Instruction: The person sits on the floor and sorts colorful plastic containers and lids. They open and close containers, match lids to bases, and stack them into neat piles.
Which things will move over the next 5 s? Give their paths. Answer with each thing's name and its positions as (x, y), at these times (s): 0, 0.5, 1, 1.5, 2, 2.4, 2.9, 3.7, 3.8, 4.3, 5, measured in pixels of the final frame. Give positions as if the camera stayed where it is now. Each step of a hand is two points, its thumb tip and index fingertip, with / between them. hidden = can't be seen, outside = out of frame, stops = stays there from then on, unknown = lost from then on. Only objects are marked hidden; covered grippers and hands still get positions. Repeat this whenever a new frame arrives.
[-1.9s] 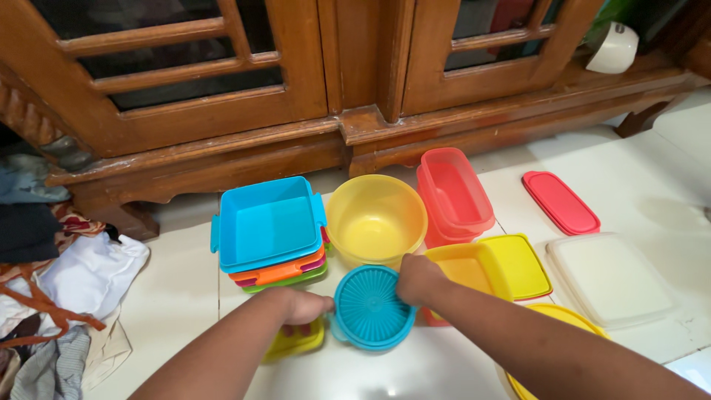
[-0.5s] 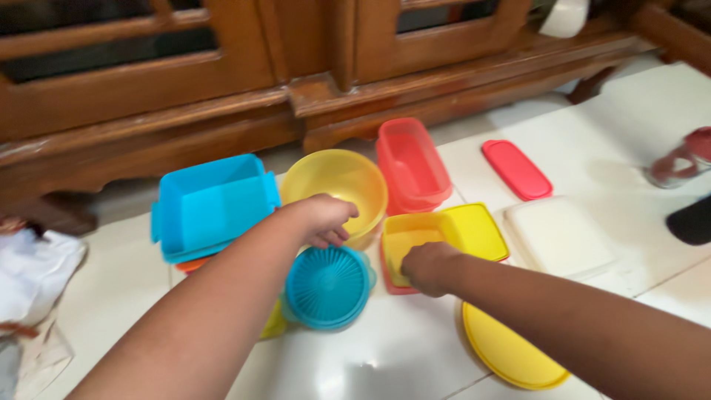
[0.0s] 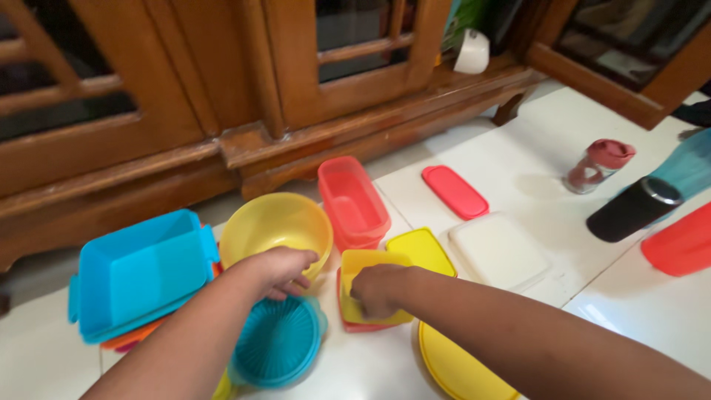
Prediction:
yellow square container: (372, 287) (370, 271) (330, 198) (290, 135) (259, 136) (241, 136) (219, 133) (257, 130) (263, 133) (280, 145) (316, 160)
left hand: (317, 255)/(306, 267) (315, 219)/(312, 247) (294, 154)/(324, 188) (256, 115)/(279, 121) (211, 109)/(239, 114) (181, 112)/(217, 116) (150, 108)/(194, 111) (209, 104)/(235, 109) (215, 106)/(240, 109) (237, 119)/(261, 127) (279, 131)/(299, 143)
right hand: (369, 314)/(365, 307) (349, 281)/(341, 273) (320, 223)/(310, 209) (303, 172)/(296, 143) (391, 162)/(379, 110) (393, 176)/(377, 139) (302, 189)/(272, 146) (430, 163)/(415, 131) (438, 167)/(423, 138) (443, 197)/(427, 170) (429, 289)/(395, 236)

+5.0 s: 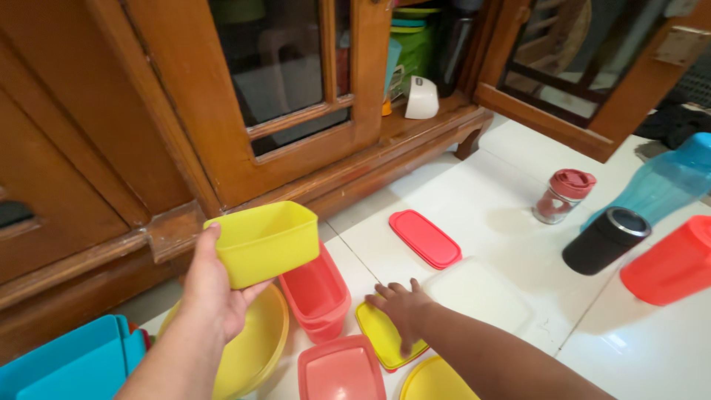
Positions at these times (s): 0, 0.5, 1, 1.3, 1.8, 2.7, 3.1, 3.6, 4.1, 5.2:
yellow square container: (264, 242) (253, 250) (242, 252) (231, 236) (166, 236) (94, 244) (97, 239) (82, 243) (68, 261) (77, 299)
yellow square lid: (388, 332) (385, 330) (400, 331) (378, 258) (290, 194) (28, 233) (24, 229) outside outside outside
left hand: (213, 225)/(243, 227) (200, 236)/(233, 235) (187, 239)/(223, 237) (169, 218)/(209, 218) (79, 217)/(136, 212) (73, 232)/(100, 229) (71, 238)/(117, 215) (26, 251)/(84, 231) outside/(22, 245) outside/(39, 278)
right hand: (410, 356)/(370, 297) (412, 359)/(365, 297) (403, 312)/(389, 294) (382, 237)/(374, 228) (307, 156)/(306, 140) (83, 252)/(70, 216) (101, 276)/(68, 224) (40, 268)/(31, 225) (77, 249)/(102, 214) (100, 228)/(98, 216)

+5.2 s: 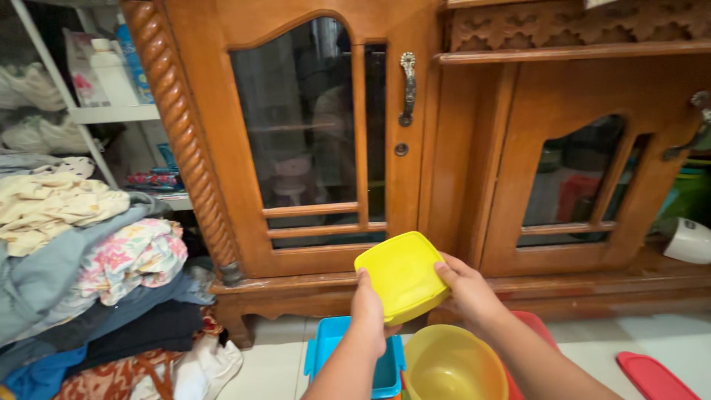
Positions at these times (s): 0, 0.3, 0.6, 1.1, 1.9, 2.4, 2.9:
yellow square container: (407, 296) (385, 300) (388, 300) (412, 295) (450, 297) (459, 261) (444, 246)
yellow square lid: (401, 274) (383, 285) (388, 291) (412, 290) (450, 292) (458, 254) (445, 238)
left hand: (362, 269)/(388, 276) (339, 273)/(358, 293) (350, 272)/(359, 291) (366, 250)/(387, 282) (411, 248)/(422, 278) (420, 233)/(427, 273) (402, 240)/(426, 261)
right hand: (439, 262)/(428, 255) (421, 272)/(409, 268) (428, 259)/(412, 284) (449, 263)/(425, 278) (488, 251)/(471, 265) (513, 235)/(498, 262) (487, 240)/(469, 253)

